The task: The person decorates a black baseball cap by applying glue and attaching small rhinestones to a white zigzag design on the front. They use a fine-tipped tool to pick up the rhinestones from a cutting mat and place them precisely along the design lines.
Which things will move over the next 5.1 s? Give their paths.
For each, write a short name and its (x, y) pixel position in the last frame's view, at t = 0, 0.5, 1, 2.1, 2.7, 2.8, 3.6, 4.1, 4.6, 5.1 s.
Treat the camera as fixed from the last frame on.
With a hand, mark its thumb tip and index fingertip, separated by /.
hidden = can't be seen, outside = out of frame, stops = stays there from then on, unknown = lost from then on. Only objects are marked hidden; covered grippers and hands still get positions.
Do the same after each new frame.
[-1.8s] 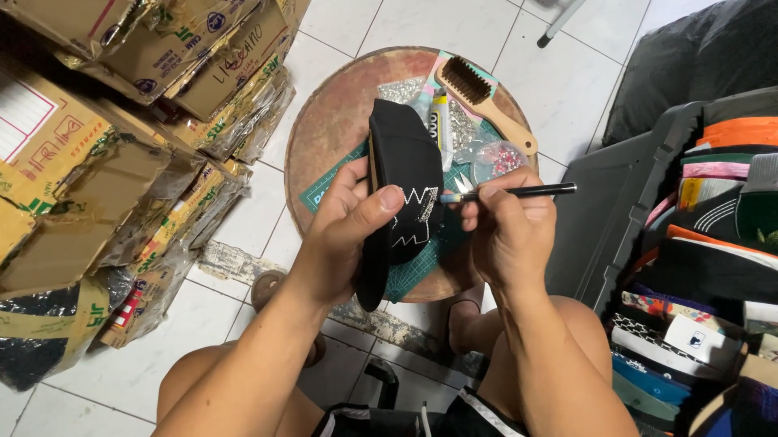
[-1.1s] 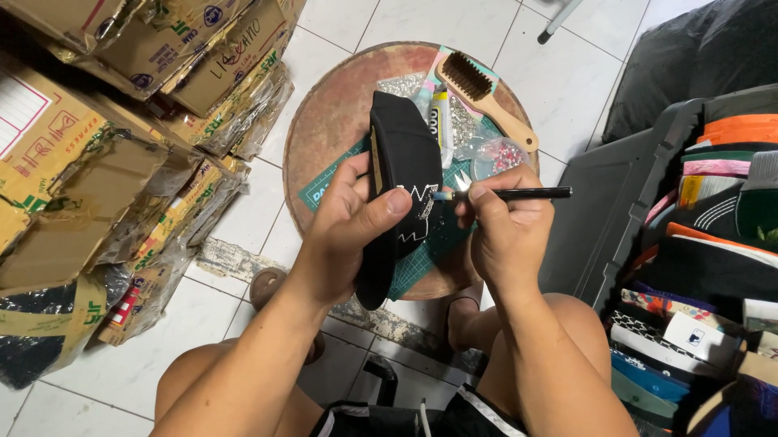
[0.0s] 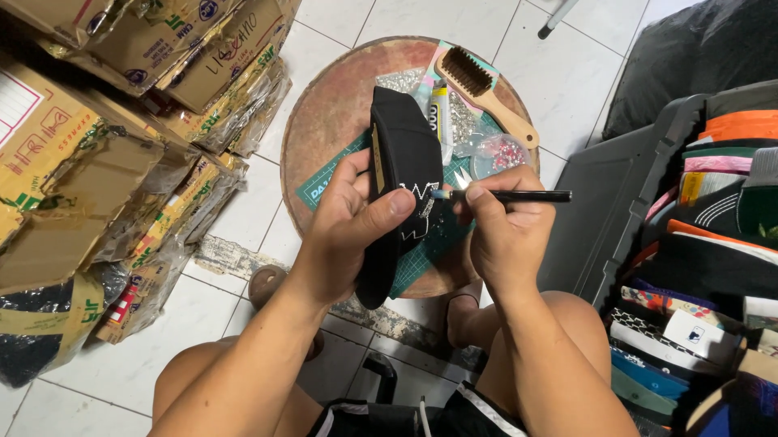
black baseball cap with white zigzag design: (404, 178) (403, 178) (414, 160) (423, 158) (423, 160) (422, 159) (418, 163) stops
black rhinestone picker pen with blue tip: (502, 195) (507, 194) (524, 229) (509, 250) (508, 250) (507, 251) (540, 248) (501, 269) (490, 265) (490, 263)
left hand: (412, 193)/(400, 156) (408, 196)/(399, 155) (398, 231)/(399, 137) (409, 262)/(405, 149) (410, 264)/(407, 150) (411, 264)/(408, 150) (397, 253)/(390, 141) (398, 265)/(378, 135) (414, 278)/(372, 148) (421, 284)/(380, 147)
right hand: (473, 188)/(478, 193) (484, 184)/(486, 190) (495, 215)/(502, 212) (480, 225)/(488, 223) (480, 225)/(488, 223) (480, 224)/(487, 224) (518, 230)/(523, 224) (474, 242)/(492, 244) (458, 238)/(484, 238) (455, 237)/(481, 235)

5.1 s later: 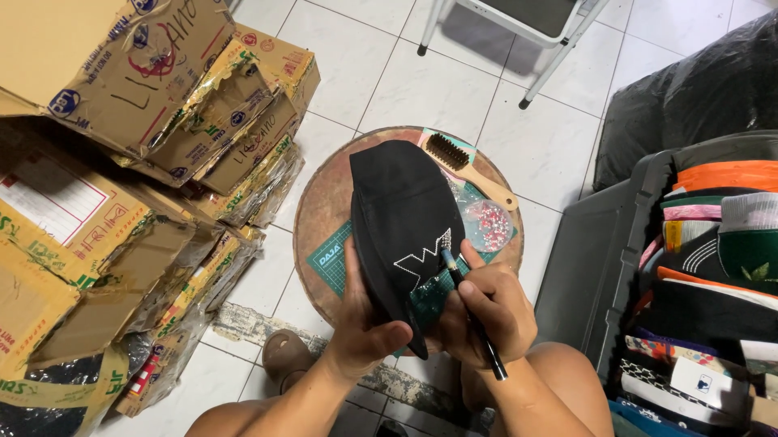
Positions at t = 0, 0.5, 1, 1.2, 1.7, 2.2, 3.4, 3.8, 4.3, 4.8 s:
black baseball cap with white zigzag design: (405, 232) (405, 232) (405, 233) (405, 232) (400, 233) (395, 231) (313, 197) (307, 203) (304, 210) (306, 217)
black rhinestone picker pen with blue tip: (474, 313) (473, 313) (472, 313) (472, 313) (512, 300) (569, 268) (528, 231) (505, 237) (474, 257) (467, 260)
left hand: (411, 335)/(374, 218) (408, 331)/(372, 219) (405, 330)/(374, 219) (406, 330)/(376, 218) (390, 319)/(372, 212) (369, 307)/(375, 213) (259, 234)/(288, 188) (251, 237)/(286, 187) (267, 246)/(298, 192) (269, 251)/(301, 197)
right hand: (444, 290)/(463, 289) (447, 289)/(460, 289) (448, 289)/(460, 290) (447, 288)/(461, 290) (490, 290)/(505, 283) (557, 250)/(555, 243) (502, 239)/(515, 226) (480, 241)/(483, 239) (460, 264)/(456, 259) (452, 265)/(449, 263)

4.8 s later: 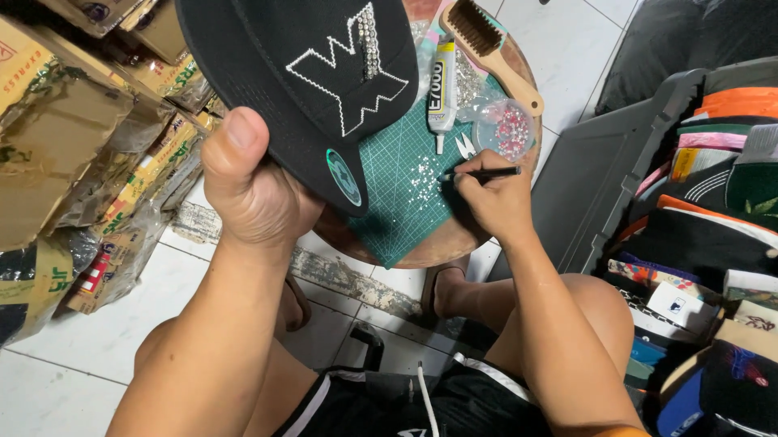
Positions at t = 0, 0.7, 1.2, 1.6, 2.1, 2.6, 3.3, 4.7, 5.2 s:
black baseball cap with white zigzag design: (304, 75) (312, 78) (361, 70) (418, 111) (430, 123) (429, 120) (368, 81) (370, 83) (381, 89)
black rhinestone picker pen with blue tip: (481, 174) (493, 164) (516, 156) (555, 140) (558, 152) (553, 150) (491, 170) (507, 163) (515, 155)
left hand: (251, 120)/(296, 46) (266, 128)/(302, 35) (372, 158)/(333, 38) (401, 157)/(373, 71) (425, 168)/(397, 85) (429, 164)/(392, 88) (357, 114)/(334, 36) (351, 134)/(329, 32) (355, 130)/(337, 51)
right hand: (464, 178)/(460, 176) (478, 171)/(475, 169) (529, 152)/(523, 149) (560, 139)/(552, 136) (541, 147)/(535, 144) (531, 141)/(526, 139) (465, 175)/(463, 169) (488, 168)/(491, 167) (514, 152)/(515, 151)

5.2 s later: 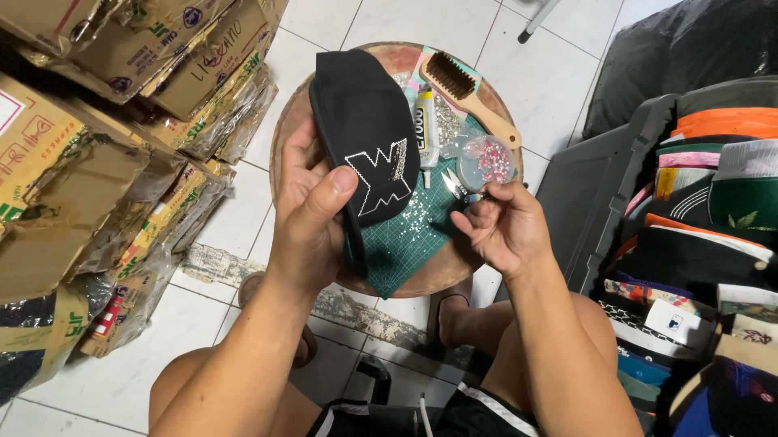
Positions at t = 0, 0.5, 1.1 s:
right hand: (495, 188)/(496, 187) (496, 178)/(483, 183) (486, 177)/(458, 188)

